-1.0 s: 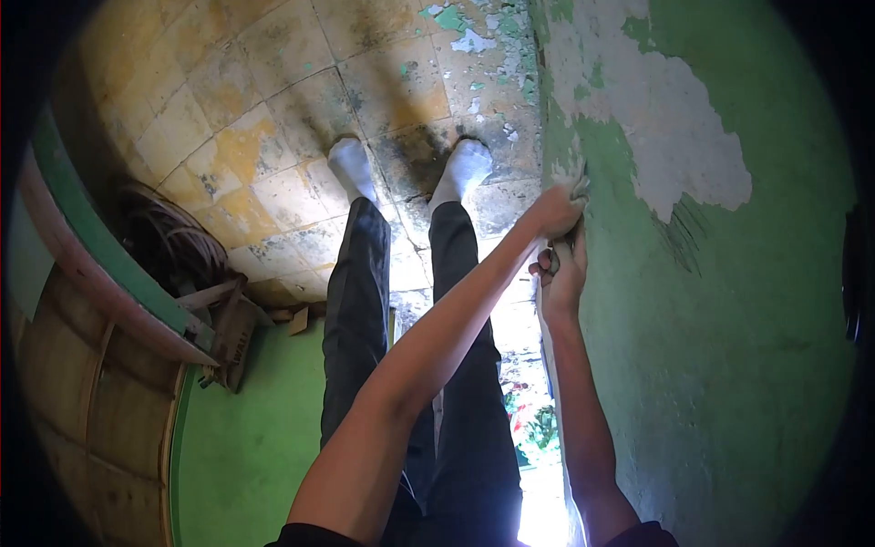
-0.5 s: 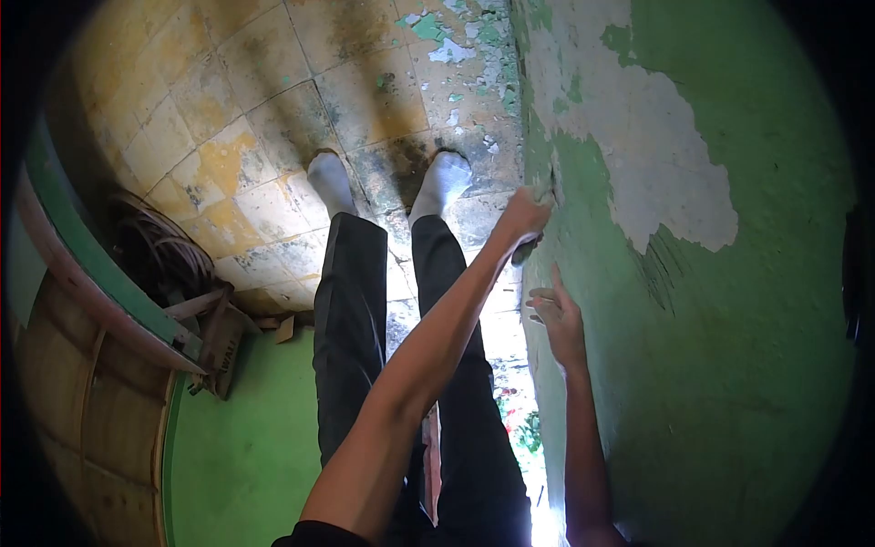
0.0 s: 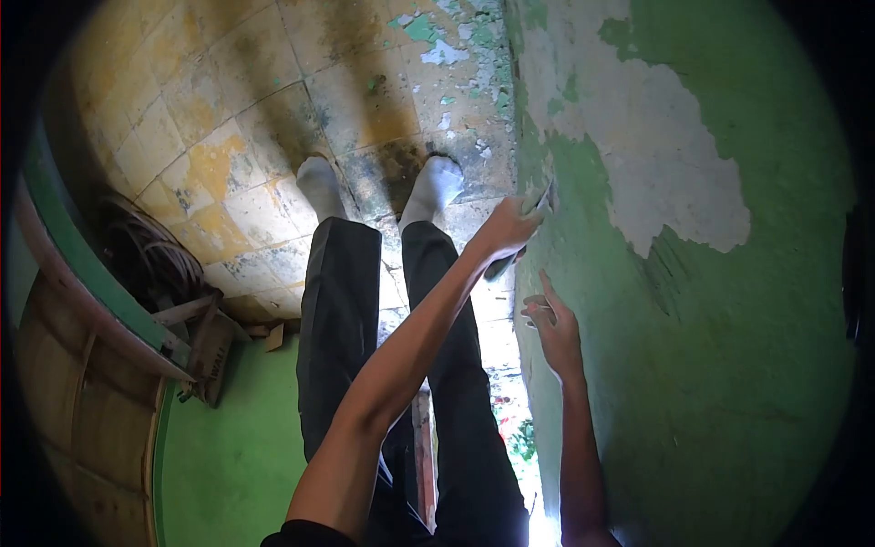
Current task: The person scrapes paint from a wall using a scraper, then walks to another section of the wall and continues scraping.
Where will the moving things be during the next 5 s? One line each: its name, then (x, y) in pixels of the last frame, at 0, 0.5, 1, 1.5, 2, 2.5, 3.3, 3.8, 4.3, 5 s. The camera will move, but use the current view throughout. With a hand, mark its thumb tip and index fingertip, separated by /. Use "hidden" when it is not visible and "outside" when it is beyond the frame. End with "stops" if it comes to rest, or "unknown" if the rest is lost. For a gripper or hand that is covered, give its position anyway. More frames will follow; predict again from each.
paint scraper with dark green handle: (522, 232) (522, 188) (514, 197) (510, 175) (505, 147) (504, 125) (497, 89) (499, 81) stops
left hand: (544, 210)/(539, 222) (542, 156)/(538, 168) (532, 171)/(531, 177) (529, 150)/(527, 158) (524, 128)/(523, 133) (519, 110)/(517, 101) (513, 68)/(511, 73) (512, 66)/(514, 70) (512, 63)/(511, 71) (509, 67)/(503, 76)
right hand: (532, 308)/(543, 272) (530, 309)/(537, 274) (530, 307)/(534, 273) (530, 307)/(533, 273) (529, 306)/(532, 273) (532, 305)/(534, 272) (528, 303)/(527, 271) (529, 304)/(527, 274) (527, 305)/(523, 278) (526, 301)/(520, 274)

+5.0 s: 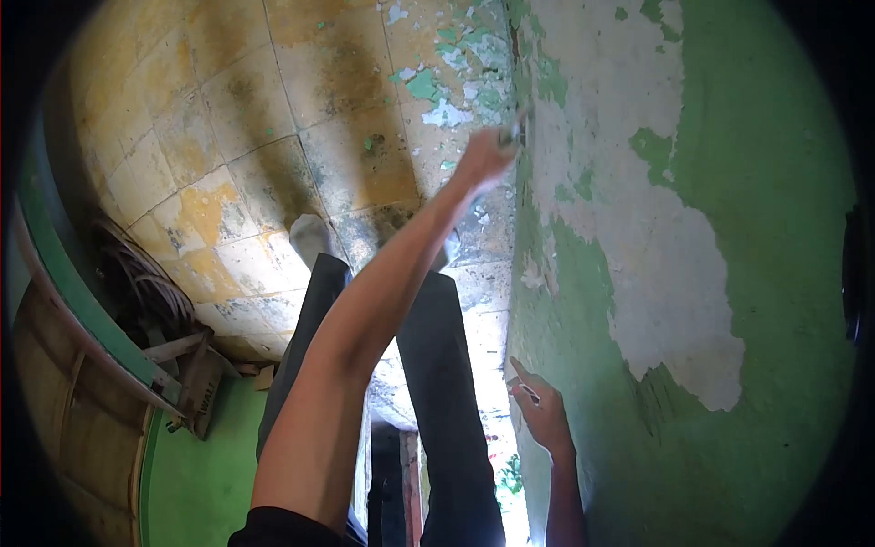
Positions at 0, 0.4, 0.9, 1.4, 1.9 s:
paint scraper with dark green handle: (503, 150) (504, 174) (497, 149) (503, 106) (477, 266)
left hand: (517, 141)/(510, 148) (519, 167)/(512, 174) (523, 125)/(521, 129) (520, 84)/(521, 94) (496, 240)/(487, 213)
right hand: (519, 388)/(515, 361) (518, 388)/(514, 360) (519, 388)/(517, 357) (511, 391)/(509, 361) (473, 303)/(485, 272)

